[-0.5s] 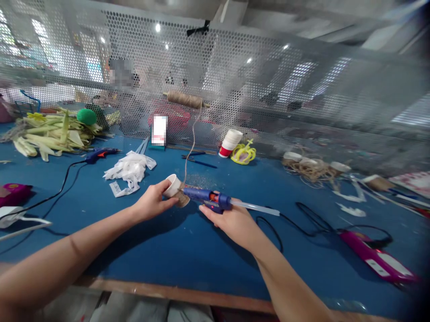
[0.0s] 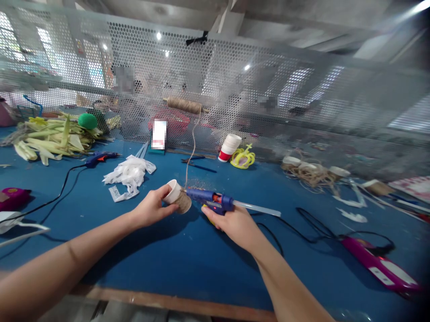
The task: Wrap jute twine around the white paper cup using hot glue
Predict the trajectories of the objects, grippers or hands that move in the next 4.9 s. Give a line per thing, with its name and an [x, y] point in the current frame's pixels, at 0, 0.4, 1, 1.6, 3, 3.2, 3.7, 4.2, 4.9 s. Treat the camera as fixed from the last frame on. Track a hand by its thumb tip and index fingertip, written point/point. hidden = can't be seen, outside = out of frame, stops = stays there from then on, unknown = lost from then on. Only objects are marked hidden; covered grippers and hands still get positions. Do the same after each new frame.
twine-wrapped paper cup: [177, 196] [178, 196] [176, 195] [177, 195] [185, 205] [186, 205] [185, 205] [177, 204] [192, 224]
blue hot glue gun: [213, 199] [213, 198] [226, 180] [213, 175] hidden hidden [213, 182] stops
left hand: [177, 207]/[175, 200] [178, 207]/[175, 202] [176, 204]/[173, 199] [178, 203]/[174, 199] [183, 214]/[185, 209] [184, 214]/[185, 210] [184, 216]/[185, 209] [184, 208]/[184, 207] [190, 226]/[194, 226]
right hand: [204, 208]/[207, 215] [205, 206]/[210, 218] [217, 186]/[217, 188] [212, 177]/[215, 185] [191, 181]/[193, 185] [189, 182]/[192, 187] [188, 184]/[190, 194] [182, 191]/[183, 197] [193, 139]/[191, 145]

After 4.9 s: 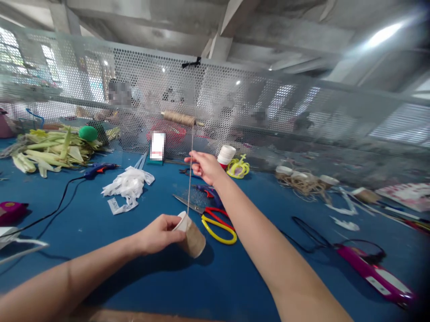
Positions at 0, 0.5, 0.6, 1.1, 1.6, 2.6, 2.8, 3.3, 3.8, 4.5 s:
twine-wrapped paper cup: [191, 236] [200, 265] [200, 267] [192, 233] [186, 219] [181, 216] stops
blue hot glue gun: [209, 193] [209, 193] [209, 193] [210, 192] [217, 185] [209, 216] [208, 218] [211, 216] stops
left hand: [190, 238]/[193, 239] [195, 266]/[195, 264] [196, 269]/[195, 268] [189, 235]/[192, 236] [183, 225]/[182, 229] [179, 221]/[181, 220] [178, 224]/[181, 220] [178, 224]/[181, 218] [178, 225]/[182, 212] [178, 225]/[182, 211]
right hand: [190, 152]/[189, 157] [182, 211]/[175, 216] [184, 227]/[176, 233] [214, 194]/[215, 192] [213, 196]/[213, 195] [206, 225]/[211, 236] [207, 226]/[209, 234] [208, 225]/[213, 236] stops

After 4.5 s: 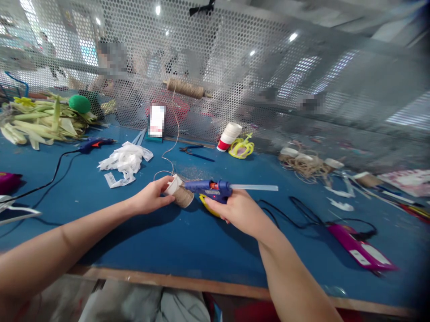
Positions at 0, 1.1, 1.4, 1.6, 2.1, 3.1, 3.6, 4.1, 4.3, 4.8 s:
blue hot glue gun: [212, 189] [213, 188] [214, 185] [214, 185] [215, 187] [215, 186] [217, 171] hidden hidden hidden
right hand: [207, 198]/[213, 208] [207, 198]/[213, 209] [208, 194]/[217, 207] [208, 195]/[217, 207] [207, 197]/[214, 207] [207, 196]/[214, 205] [210, 179]/[213, 182] unknown

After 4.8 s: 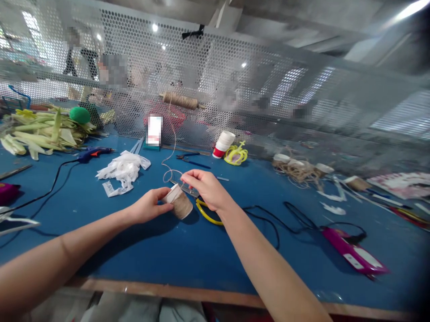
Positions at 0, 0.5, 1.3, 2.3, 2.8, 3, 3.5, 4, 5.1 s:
blue hot glue gun: hidden hidden [209, 180] [209, 180] [209, 180] [209, 180] [209, 180] [205, 177] [204, 189]
left hand: [175, 206]/[179, 199] [178, 207]/[177, 204] [178, 206]/[178, 204] [183, 215]/[179, 210] [182, 216]/[180, 209] [182, 216]/[181, 209] [179, 207]/[179, 204] [177, 205]/[179, 203] [175, 204]/[175, 200]
right hand: [181, 176]/[182, 179] [191, 181]/[193, 182] [190, 182]/[191, 188] [182, 192]/[181, 195] [182, 190]/[183, 195] [182, 191]/[182, 194] [178, 197]/[179, 199] [209, 181]/[212, 181] [201, 198]/[205, 204]

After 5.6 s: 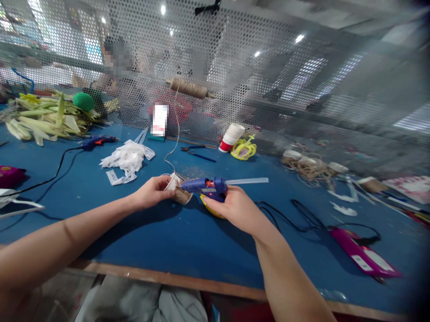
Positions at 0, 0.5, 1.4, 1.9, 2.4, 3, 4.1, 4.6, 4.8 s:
blue hot glue gun: [208, 186] [211, 184] [209, 185] [212, 183] [213, 182] [212, 186] [214, 181] [217, 180] [228, 166]
right hand: [206, 195]/[204, 199] [208, 194]/[206, 196] [207, 196]/[206, 201] [209, 191]/[208, 193] [210, 192]/[211, 196] [209, 195]/[209, 201] [210, 192]/[218, 202] [212, 191]/[218, 199] [218, 170]/[219, 176]

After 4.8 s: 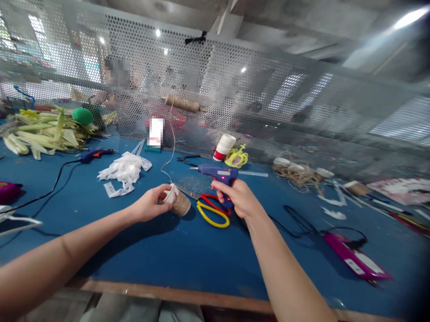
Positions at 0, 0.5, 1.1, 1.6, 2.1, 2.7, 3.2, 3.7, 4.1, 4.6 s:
twine-wrapped paper cup: [177, 200] [177, 200] [179, 203] [180, 204] [183, 205] [184, 205] [185, 206] [174, 206] stops
blue hot glue gun: [221, 176] [207, 179] [209, 182] [211, 185] stops
left hand: [174, 206]/[177, 195] [173, 207]/[176, 191] [174, 209]/[178, 189] [174, 210]/[179, 186] [180, 209]/[182, 197] [180, 206]/[180, 201] [181, 207]/[180, 201] [182, 216]/[181, 211] stops
right hand: [212, 180]/[213, 185] [208, 179]/[213, 182] [173, 191]/[169, 192] [177, 188]/[175, 184] [191, 184]/[193, 187] [193, 185]/[194, 190] [193, 186]/[192, 193] [182, 195]/[181, 199] stops

